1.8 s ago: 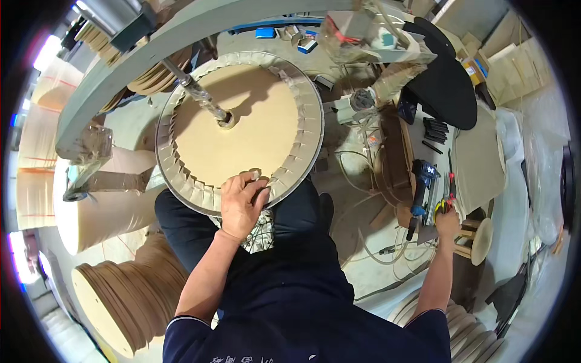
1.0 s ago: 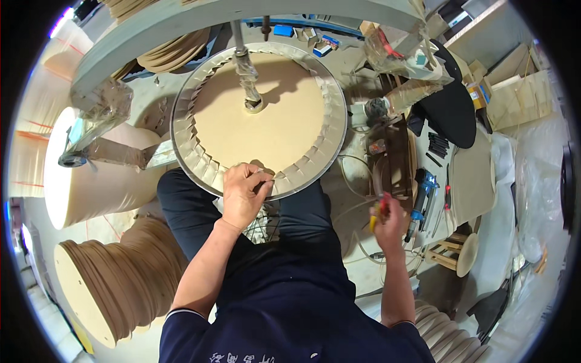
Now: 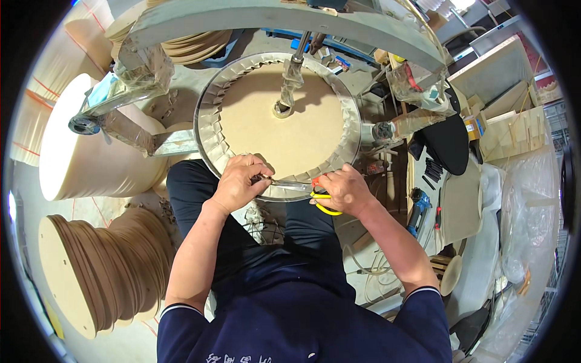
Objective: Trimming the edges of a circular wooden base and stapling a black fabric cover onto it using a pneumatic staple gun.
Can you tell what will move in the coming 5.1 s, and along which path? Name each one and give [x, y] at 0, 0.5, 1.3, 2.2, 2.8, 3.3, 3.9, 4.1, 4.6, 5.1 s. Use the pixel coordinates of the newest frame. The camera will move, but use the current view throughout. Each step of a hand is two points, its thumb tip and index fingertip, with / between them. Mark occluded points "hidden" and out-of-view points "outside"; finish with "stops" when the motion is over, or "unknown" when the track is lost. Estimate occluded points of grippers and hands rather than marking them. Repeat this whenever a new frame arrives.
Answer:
scissors with red and yellow handles: [311, 188] [311, 190] [303, 195] [313, 191] [326, 181] [302, 185] [320, 181] [321, 182] [333, 192] [349, 184]
left hand: [267, 183]/[268, 178] [267, 182]/[267, 180] [278, 181]/[278, 177] [279, 160]/[280, 157] [256, 206]/[257, 197] [270, 209]/[274, 196] [265, 190]/[266, 186] [267, 190]/[268, 186] [243, 170]/[246, 166] [299, 181]/[299, 169]
right hand: [313, 204]/[324, 185] [312, 205]/[324, 188] [299, 213]/[317, 194] [308, 206]/[327, 190] [319, 191]/[337, 190] [295, 201]/[314, 193] [317, 198]/[332, 182] [320, 202]/[333, 183] [331, 209]/[345, 192] [350, 201]/[362, 183]

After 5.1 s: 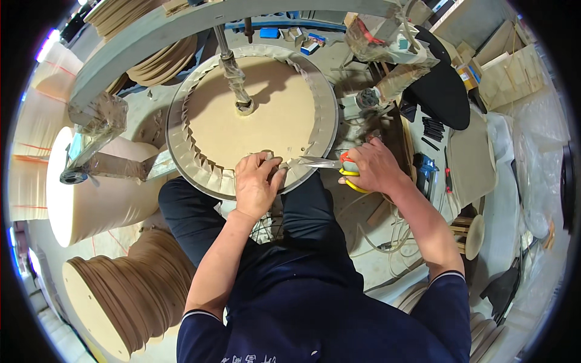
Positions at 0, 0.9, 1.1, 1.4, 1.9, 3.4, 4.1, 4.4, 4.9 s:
scissors with red and yellow handles: [338, 164] [312, 170] [310, 171] [301, 174] [296, 173] [277, 182] [260, 182] [253, 183] [268, 180]
thin beige fabric strip: hidden hidden hidden hidden [273, 163] [245, 144] [218, 120] [233, 81] hidden
left hand: [281, 173]/[278, 162] [270, 176]/[269, 172] unknown
right hand: [342, 181]/[352, 160] [320, 183]/[322, 164] [319, 187]/[323, 166] [309, 189]/[318, 168] [303, 187]/[314, 166] [279, 203]/[289, 177] [259, 203]/[275, 180] [252, 199]/[269, 181] [274, 197]/[284, 176]

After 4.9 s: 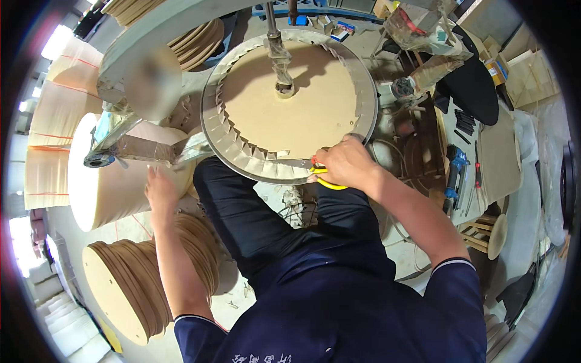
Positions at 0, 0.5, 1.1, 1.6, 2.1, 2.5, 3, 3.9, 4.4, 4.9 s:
scissors with red and yellow handles: [308, 164] [326, 165] [321, 168] [320, 168] [333, 165] [344, 164] [325, 167] [304, 168] [297, 167] [329, 166]
long beige fabric strip: hidden hidden [301, 151] [291, 150] [291, 146] [293, 146] [296, 136] [270, 105] [241, 95] [274, 98]
left hand: [166, 169]/[160, 160] [280, 159]/[278, 153] [287, 158]/[286, 157] [283, 143]/[285, 143] [281, 132]/[286, 132] [282, 132]/[287, 132] [295, 126]/[298, 126] [259, 75]/[264, 75] [219, 63]/[225, 62] [249, 65]/[258, 62]
right hand: [313, 181]/[323, 161] [330, 185]/[344, 160] [324, 187]/[339, 164] [328, 182]/[340, 162] [341, 180]/[351, 161] [350, 180]/[359, 157] [331, 183]/[345, 163] [306, 190]/[324, 167] [297, 186]/[316, 167] [330, 186]/[346, 161]

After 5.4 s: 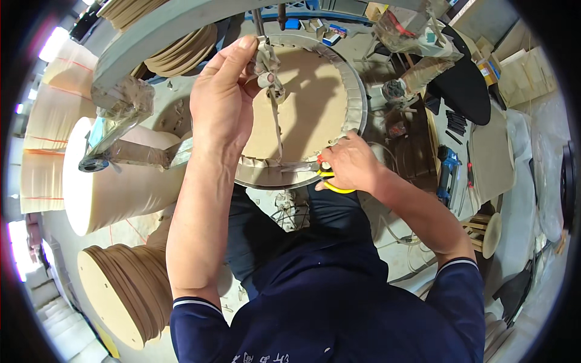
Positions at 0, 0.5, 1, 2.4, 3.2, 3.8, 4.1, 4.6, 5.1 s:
scissors with red and yellow handles: [314, 167] [310, 168] [297, 170] [314, 171] [307, 174] [307, 175] [307, 174] [298, 177] [284, 175]
long beige fabric strip: [271, 91] [237, 74] [190, 63] [214, 144] [217, 150] [230, 161] [253, 151] [226, 147] [217, 146]
left hand: [241, 42]/[253, 40] [189, 29]/[204, 23] [121, 31]/[138, 18] [269, 169]/[268, 167] [265, 153]/[267, 154] [259, 149]/[263, 147] [242, 138]/[244, 134] [210, 130]/[212, 125] [189, 113]/[192, 107]
right hand: [319, 185]/[332, 159] [314, 189]/[329, 164] [299, 190]/[316, 166] [321, 189]/[337, 163] [313, 194]/[330, 172] [312, 190]/[330, 170] [312, 191]/[329, 169] [305, 196]/[321, 177] [285, 191]/[304, 170]

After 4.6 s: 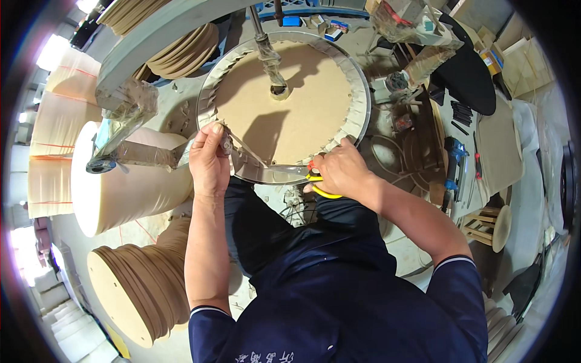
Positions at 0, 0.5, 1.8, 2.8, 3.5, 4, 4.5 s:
scissors with red and yellow handles: [304, 172] [290, 170] [330, 170] [313, 170] [314, 168] [317, 167] [303, 171]
long beige fabric strip: [231, 143] [221, 143] [265, 172] [244, 171] [231, 154] [258, 153] [214, 133]
left hand: [215, 127]/[216, 122] [193, 111]/[196, 106] [269, 171]/[267, 165] [229, 161]/[233, 156] [212, 150]/[211, 147] [237, 144]/[238, 139] [190, 131]/[192, 123]
right hand: [312, 190]/[327, 171] [291, 186]/[310, 164] [335, 191]/[349, 167] [317, 192]/[333, 168] [318, 183]/[333, 165] [323, 186]/[338, 162] [309, 189]/[326, 169]

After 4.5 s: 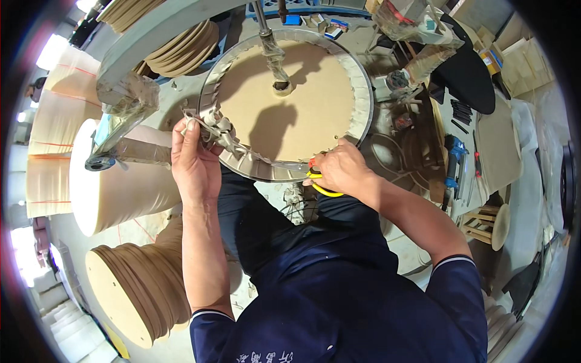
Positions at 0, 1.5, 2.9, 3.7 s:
scissors with red and yellow handles: [304, 168] [306, 166] [312, 169] [341, 163]
long beige fabric strip: [216, 129] [155, 167] hidden hidden
left hand: [191, 127]/[194, 118] [119, 157]/[122, 145] [282, 162]/[280, 158] [297, 132]/[301, 134]
right hand: [310, 186]/[327, 166] [309, 181]/[326, 163] [316, 178]/[330, 162] [345, 174]/[350, 157]

